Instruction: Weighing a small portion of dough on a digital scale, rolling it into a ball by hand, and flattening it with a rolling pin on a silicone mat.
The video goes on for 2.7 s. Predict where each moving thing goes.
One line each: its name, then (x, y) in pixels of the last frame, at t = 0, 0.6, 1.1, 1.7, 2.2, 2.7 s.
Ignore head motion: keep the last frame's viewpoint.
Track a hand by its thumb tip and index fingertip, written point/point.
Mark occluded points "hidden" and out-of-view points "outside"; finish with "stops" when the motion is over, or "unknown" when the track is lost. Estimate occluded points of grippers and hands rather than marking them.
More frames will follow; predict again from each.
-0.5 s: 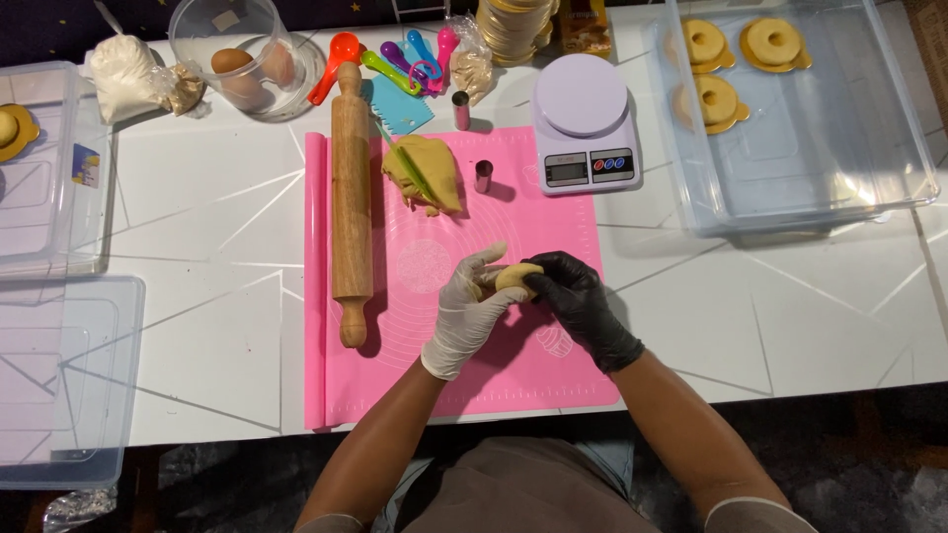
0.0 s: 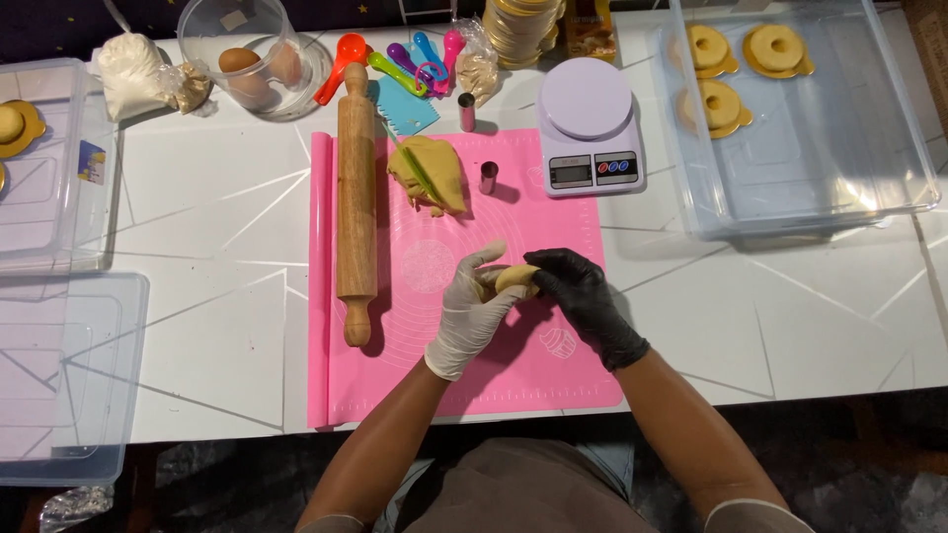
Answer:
small round piece of dough: (515, 278) (523, 279) (522, 276) (512, 294) (510, 305) (508, 304)
left hand: (523, 291)/(497, 249) (525, 295)/(505, 256) (535, 293)/(507, 241) (464, 248)/(520, 216) (444, 262)/(508, 225) (449, 257)/(513, 222)
right hand: (528, 274)/(527, 258) (528, 273)/(527, 261) (532, 267)/(531, 255) (520, 279)/(513, 250) (493, 334)/(493, 237) (577, 305)/(549, 219)

